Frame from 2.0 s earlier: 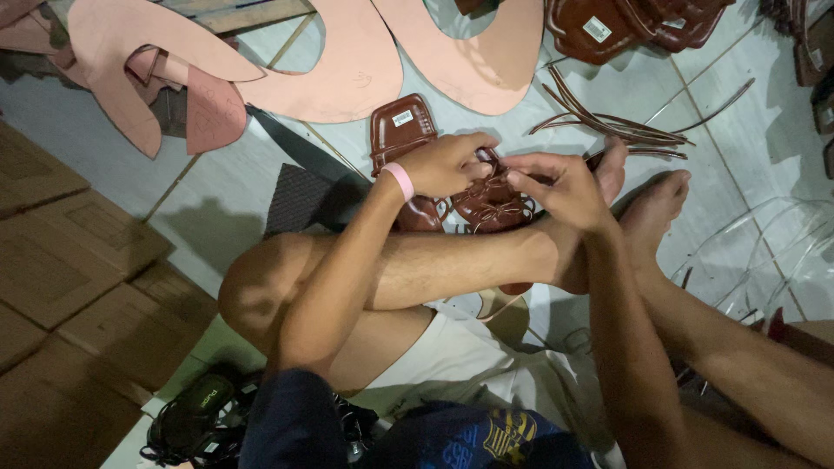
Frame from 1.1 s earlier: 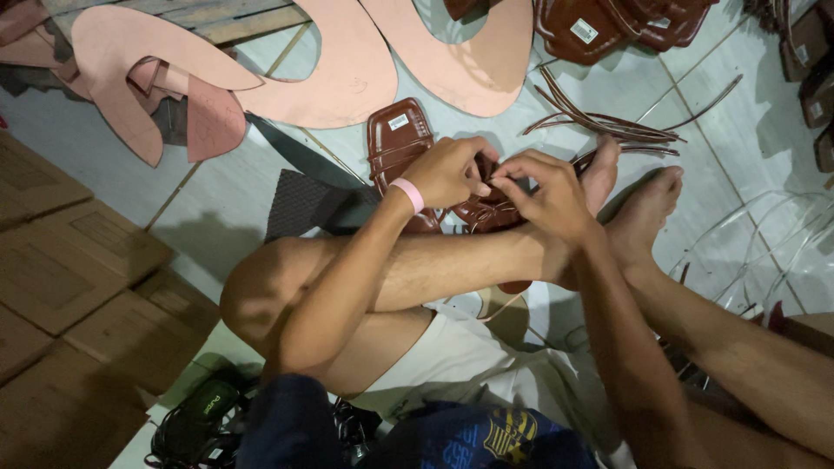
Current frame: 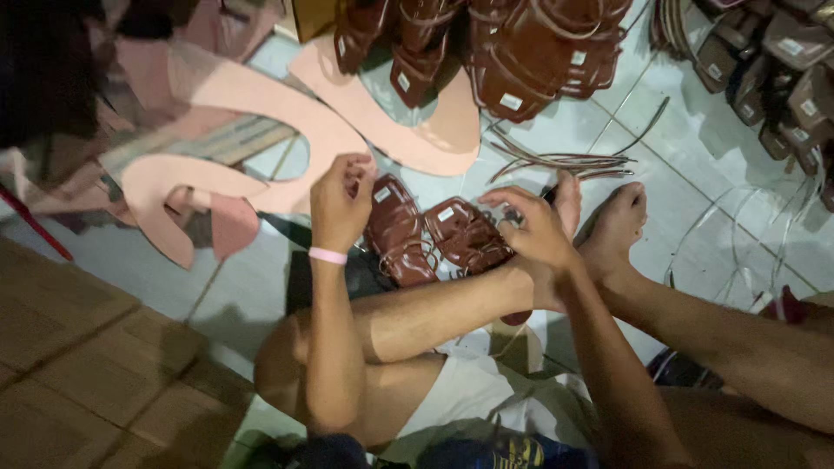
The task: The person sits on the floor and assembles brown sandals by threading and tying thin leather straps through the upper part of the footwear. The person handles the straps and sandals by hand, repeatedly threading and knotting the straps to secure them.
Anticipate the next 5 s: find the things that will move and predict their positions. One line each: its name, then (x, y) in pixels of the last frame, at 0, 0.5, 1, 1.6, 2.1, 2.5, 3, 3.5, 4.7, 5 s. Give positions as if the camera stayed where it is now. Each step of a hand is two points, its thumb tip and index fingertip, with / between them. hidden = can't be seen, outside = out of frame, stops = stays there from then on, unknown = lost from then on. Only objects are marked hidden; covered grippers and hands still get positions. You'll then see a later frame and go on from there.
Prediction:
brown square-toe sandal: (467, 237) (470, 229) (482, 215) (472, 216) stops
bundle of thin brown straps: (560, 162) (560, 162) (560, 162) (563, 161) (557, 165) (563, 170) (564, 160) (570, 157) (598, 140) (598, 140)
left hand: (373, 173)/(366, 162) (399, 186)/(389, 180) (402, 181)/(393, 174) (409, 199)/(396, 189) (416, 210)/(402, 200) (418, 208)/(404, 198) (419, 206)/(403, 197) (415, 204)/(400, 195) (411, 195)/(400, 185) (412, 197)/(400, 185)
right hand: (505, 226)/(485, 199) (489, 225)/(476, 194) (499, 213)/(491, 187) (569, 163)/(570, 154) (575, 171)/(583, 166) (576, 173)/(584, 164) (598, 176)/(584, 168) (590, 228)/(562, 222) (687, 100)/(689, 100) (695, 109)/(691, 106)

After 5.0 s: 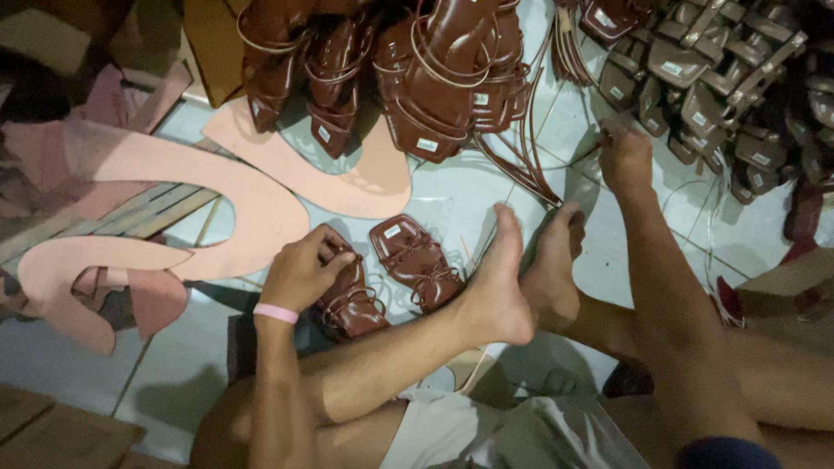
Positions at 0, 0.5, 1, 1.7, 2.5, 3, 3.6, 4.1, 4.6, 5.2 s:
bundle of thin brown straps: (528, 172) (528, 172) (521, 176) (496, 190) (504, 193) (532, 192) (570, 207) stops
left hand: (350, 259)/(337, 249) (353, 261)/(337, 252) (351, 262)/(335, 254) (373, 246)/(363, 231) (374, 255)/(366, 237) (381, 256)/(371, 239) (379, 249)/(369, 235) (355, 245)/(347, 232) (317, 236)/(304, 224) (323, 238)/(311, 228)
right hand: (607, 134)/(603, 131) (559, 151)/(574, 138) (533, 197)/(540, 181) (517, 215)/(517, 207) (550, 214)/(541, 204) (563, 211)/(571, 201) (650, 187)/(637, 211) (656, 166)/(635, 177) (654, 193)/(648, 203) (757, 153)/(747, 164)

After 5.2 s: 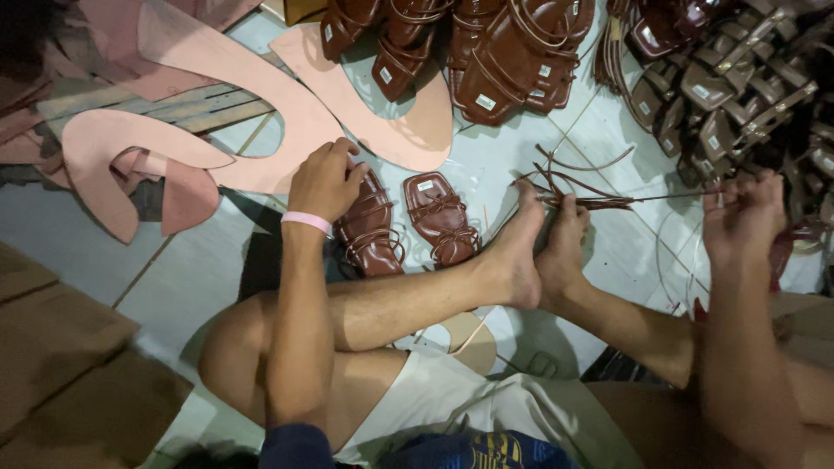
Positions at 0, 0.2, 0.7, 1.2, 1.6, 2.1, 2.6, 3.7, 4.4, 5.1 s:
bundle of thin brown straps: (584, 198) (590, 198) (592, 143) (483, 267) (484, 248) (475, 252) (457, 243) (464, 249) (464, 248) (474, 237)
left hand: (364, 167)/(354, 155) (368, 167)/(356, 155) (487, 194)/(485, 184) (512, 238)/(530, 201) (483, 227)/(488, 175) (481, 215)/(488, 169) (474, 199)/(492, 166) (473, 207)/(483, 189) (468, 207)/(479, 200) (496, 225)/(508, 191)
right hand: (769, 173)/(759, 180) (784, 174)/(771, 182) (781, 153)/(771, 171) (811, 236)/(783, 254) (512, 227)/(511, 213) (512, 200)/(515, 203) (514, 196)/(518, 210) (506, 216)/(512, 216) (521, 217)/(521, 220) (522, 212)/(527, 215)

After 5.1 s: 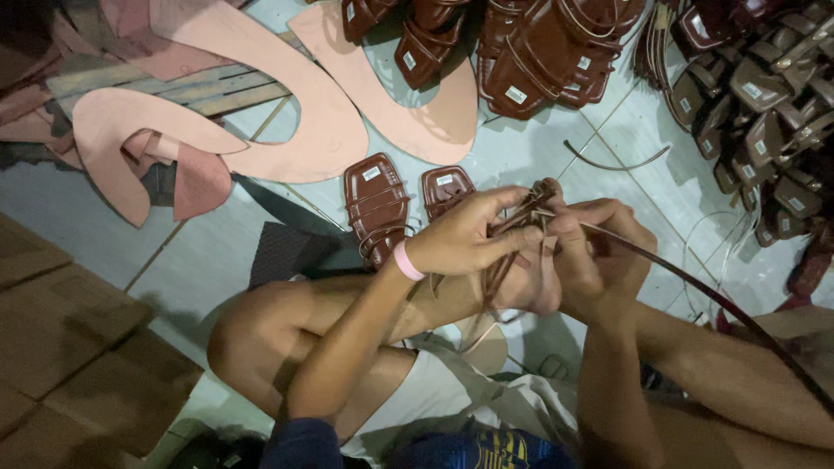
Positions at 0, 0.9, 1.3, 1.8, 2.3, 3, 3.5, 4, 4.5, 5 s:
bundle of thin brown straps: (511, 237) (521, 215) (526, 224) (520, 252) (523, 229) (525, 218) (534, 217) (528, 215) (518, 234) (532, 233)
left hand: (539, 228)/(554, 193) (512, 218)/(544, 181) (533, 202)/(541, 191) (528, 199)/(532, 200) (532, 199)/(526, 194) (531, 205)/(524, 191) (515, 215)/(519, 201) (530, 208)/(528, 188) (528, 198)/(543, 181) (536, 215)/(542, 193)
right hand: (565, 216)/(569, 219) (590, 217)/(584, 230) (575, 215)/(575, 225) (579, 216)/(577, 227) (571, 219)/(573, 230) (582, 219)/(577, 231) (587, 225)/(579, 236) (584, 219)/(572, 221) (543, 223)/(547, 209) (556, 225)/(539, 193)

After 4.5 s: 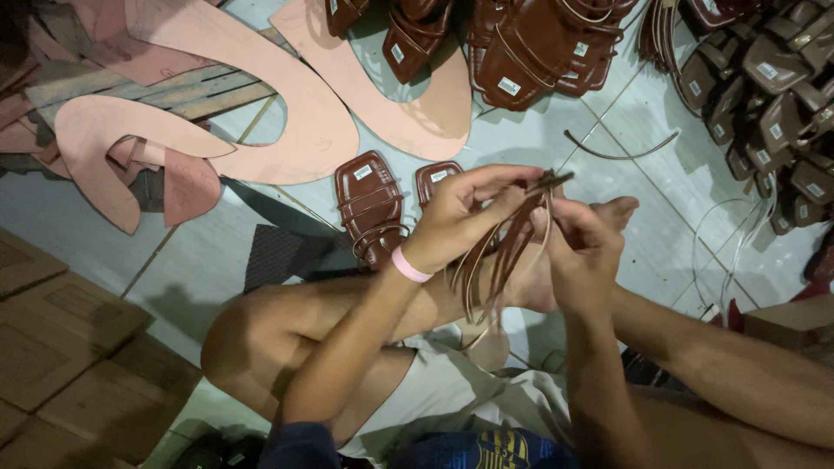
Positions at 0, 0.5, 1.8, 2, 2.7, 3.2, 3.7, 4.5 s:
bundle of thin brown straps: (511, 232) (524, 230) (517, 146) (517, 147) (637, 149) stops
thin brown leather strap: hidden hidden (482, 166) (494, 174) (480, 175) (466, 193) (450, 226) (444, 232)
thin brown leather strap: hidden hidden (487, 175) (499, 183) (485, 184) (476, 207) (515, 224) (519, 224)
left hand: (520, 195)/(536, 177) (529, 212)/(534, 189) (470, 145)/(464, 128) (482, 152)/(476, 135) (477, 150)/(475, 133) (468, 161)/(471, 148) (464, 168)/(468, 159) (450, 174)/(457, 169)
right hand: (539, 219)/(543, 204) (551, 221)/(534, 188) (518, 189)/(532, 176) (506, 195)/(520, 176) (515, 203)/(523, 178) (476, 186)/(474, 177) (520, 177)/(523, 177) (531, 179)/(533, 179)

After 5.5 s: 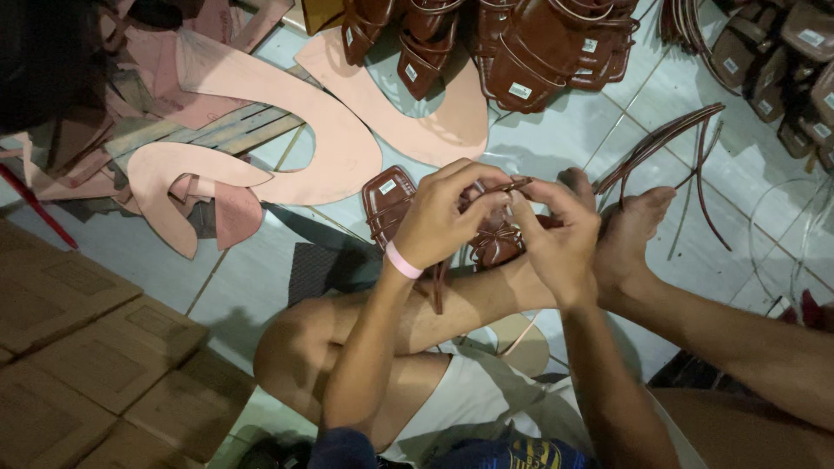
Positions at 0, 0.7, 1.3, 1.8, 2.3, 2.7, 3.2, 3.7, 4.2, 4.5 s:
thin brown leather strap: (443, 248) (420, 265) (359, 213) (301, 191) (285, 210) (295, 172) (245, 187) (223, 323) (305, 229) (330, 207)
thin brown leather strap: (511, 228) (481, 267) (514, 240) (547, 233) (678, 236) (522, 239) (500, 225) (449, 245) (435, 198) (432, 158)
left hand: (503, 198)/(504, 180) (454, 173)/(459, 164) (311, 127)/(316, 121) (215, 147)/(216, 135) (201, 156)/(194, 146) (308, 130)/(277, 105) (289, 170)/(280, 155) (266, 319)/(260, 308) (374, 277)/(356, 266) (417, 290)/(399, 274)
right hand: (513, 203)/(518, 186) (517, 202)/(512, 198) (588, 217)/(587, 208) (602, 234)/(612, 223) (778, 225)/(775, 220) (624, 191)/(611, 189) (517, 246)/(521, 234) (456, 267)/(452, 249) (437, 216)/(431, 209) (435, 190)/(433, 181)

